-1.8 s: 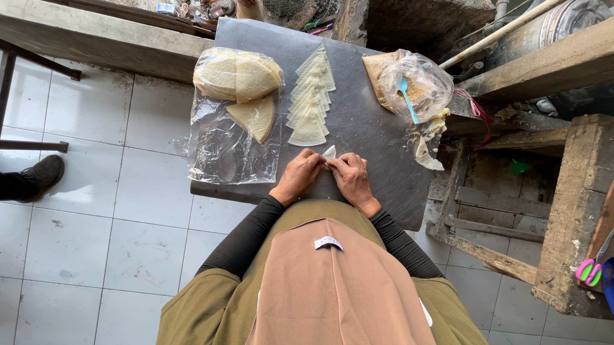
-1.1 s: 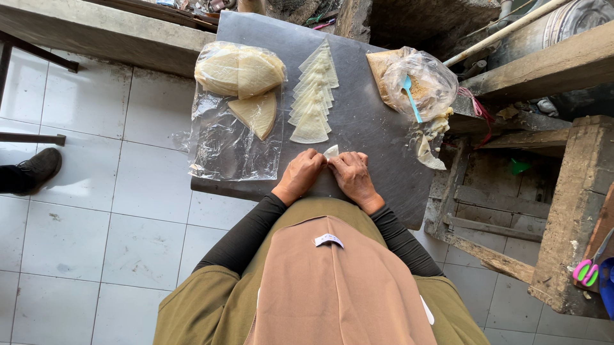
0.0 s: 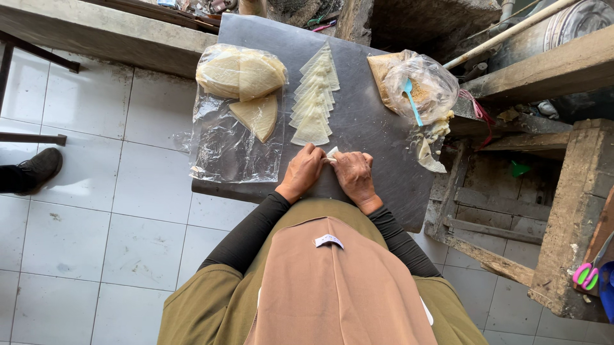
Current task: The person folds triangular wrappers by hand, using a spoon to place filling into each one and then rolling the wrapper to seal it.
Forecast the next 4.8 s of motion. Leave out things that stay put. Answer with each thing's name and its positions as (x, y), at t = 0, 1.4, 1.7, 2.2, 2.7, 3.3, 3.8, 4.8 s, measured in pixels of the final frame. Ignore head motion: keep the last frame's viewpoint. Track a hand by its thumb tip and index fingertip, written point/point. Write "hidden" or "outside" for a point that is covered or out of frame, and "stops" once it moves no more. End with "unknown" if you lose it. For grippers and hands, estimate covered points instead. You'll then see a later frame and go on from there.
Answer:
blue plastic spoon: (412, 101) (412, 101) (412, 101) (412, 101) (412, 101) (414, 100) (408, 94) (405, 129)
triangular pastry wrapper: (330, 156) (334, 158) (336, 163) (440, 230) hidden hidden hidden hidden
triangular pastry wrapper: (310, 133) (310, 133) (310, 133) (310, 133) (317, 128) (338, 144) (332, 147) (331, 151)
left hand: (324, 159)/(322, 157) (327, 158)/(326, 154) (330, 165)/(332, 158) (299, 142)/(290, 137) (322, 125)/(314, 126) (328, 154)/(323, 155) (319, 156)/(317, 152) (316, 157)/(315, 154)
right hand: (332, 162)/(334, 155) (332, 166)/(337, 142) (338, 167)/(340, 160) (442, 229)/(439, 228) (448, 241)/(454, 238) (419, 128)/(429, 122) (413, 110)/(416, 106) (413, 147)/(411, 144)

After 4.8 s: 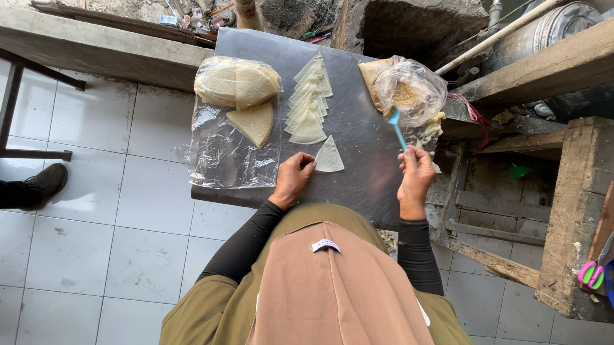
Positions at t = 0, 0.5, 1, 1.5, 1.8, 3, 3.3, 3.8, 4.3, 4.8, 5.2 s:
blue plastic spoon: (399, 132) (345, 167) (345, 167) (405, 131) (404, 108) (403, 103) stops
right hand: (408, 150)/(407, 147) (360, 178)/(360, 173) (363, 179)/(361, 173) (416, 151)/(417, 148) (411, 129)/(423, 118) (335, 166)/(334, 160) (331, 167)/(331, 159) (331, 172)/(329, 161) (330, 171)/(329, 161) (331, 166)/(328, 160) (330, 165)/(329, 160)

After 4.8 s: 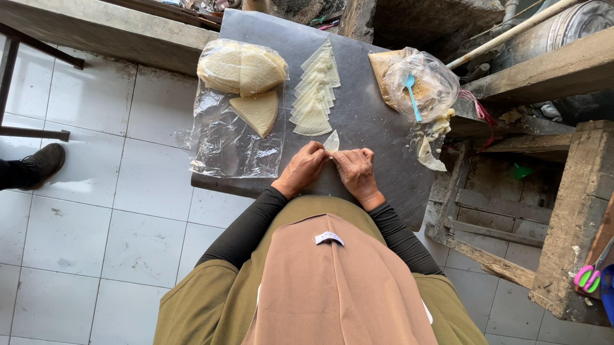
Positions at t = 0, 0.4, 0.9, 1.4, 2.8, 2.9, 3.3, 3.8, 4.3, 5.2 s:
triangular pastry wrapper: (331, 147) (331, 150) (331, 149) (330, 149) (327, 147) (327, 148) (327, 155) (330, 149) (368, 156) hidden
triangular pastry wrapper: (313, 123) (313, 123) (313, 123) (313, 123) (313, 123) (313, 123) (313, 123) (313, 123) (313, 123) (345, 124)
left hand: (325, 159)/(325, 155) (326, 157)/(324, 153) (326, 163)/(323, 158) (323, 156)/(321, 153) (320, 152)/(319, 148) (320, 151)/(319, 149) (320, 155)/(318, 151) (314, 149)/(314, 138) (305, 134)/(296, 130) (343, 120)/(342, 112)
right hand: (336, 159)/(333, 153) (335, 158)/(334, 153) (331, 160)/(332, 158) (329, 160)/(330, 156) (330, 154)/(330, 147) (331, 154)/(331, 149) (335, 168)/(332, 152) (329, 157)/(337, 134) (371, 162)/(375, 157) (444, 245)/(448, 244)

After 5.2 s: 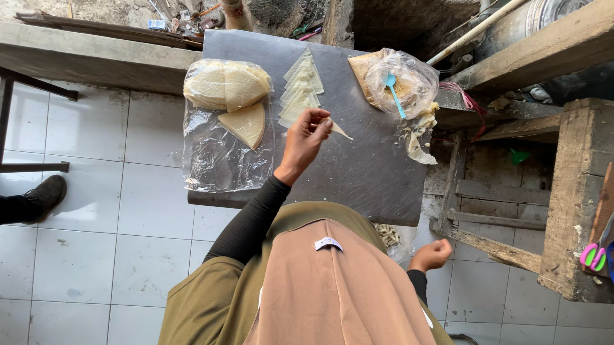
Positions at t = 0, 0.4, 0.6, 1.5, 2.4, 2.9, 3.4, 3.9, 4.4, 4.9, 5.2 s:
triangular pastry wrapper: (332, 127) (321, 152) (321, 158) (329, 159) (343, 155) (344, 155) (328, 135) (329, 148) stops
triangular pastry wrapper: hidden (307, 132) (307, 132) (307, 132) (311, 127) (300, 117) stops
left hand: (329, 123)/(327, 116) (309, 158)/(305, 153) (309, 161)/(306, 156) (327, 149)/(326, 144) (310, 133)/(307, 131) (287, 117)/(290, 117) (310, 142)/(313, 143) (317, 149)/(313, 145) stops
right hand: (444, 238)/(447, 236) (429, 153)/(434, 147) (403, 122)/(411, 114) (324, 168)/(330, 151) (350, 153)/(353, 149) (353, 152)/(356, 148) (328, 149)/(325, 143) (376, 122)/(385, 114) (394, 108)/(400, 102) (401, 105)/(404, 104) (401, 108)/(404, 108)

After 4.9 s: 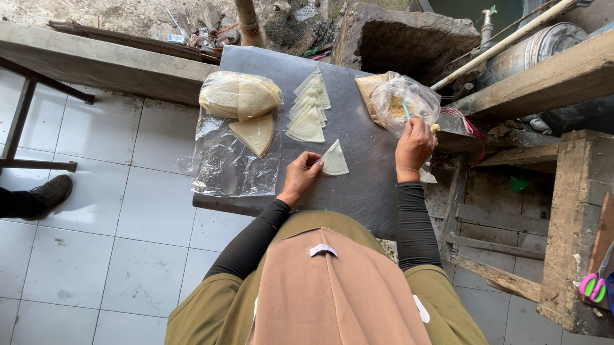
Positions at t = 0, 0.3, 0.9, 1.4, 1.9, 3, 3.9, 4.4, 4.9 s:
blue plastic spoon: (406, 111) (403, 115) (411, 122) (359, 167) (345, 171) (420, 127) (402, 115) stops
right hand: (407, 123)/(411, 122) (407, 127)/(410, 126) (418, 140)/(420, 139) (372, 179)/(374, 175) (360, 181)/(359, 177) (431, 138)/(436, 136) (344, 176)/(342, 170) (334, 172)/(335, 167) (333, 175)/(332, 169)

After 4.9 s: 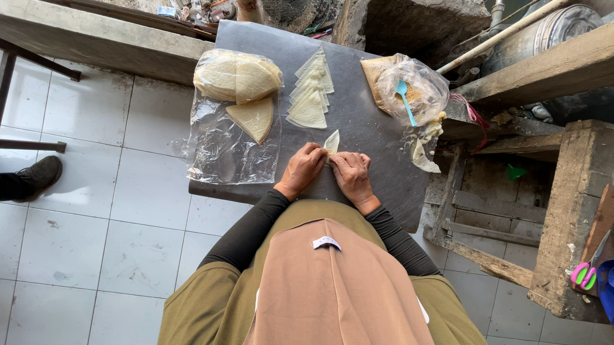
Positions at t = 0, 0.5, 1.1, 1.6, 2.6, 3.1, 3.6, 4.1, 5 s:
right hand: (332, 163)/(332, 157) (331, 167)/(330, 158) (331, 167)/(330, 156) (334, 164)/(330, 156) (333, 159)/(333, 154) (331, 158)/(332, 155) (332, 156)/(333, 153) (331, 157)/(333, 152) (335, 151)/(335, 146)

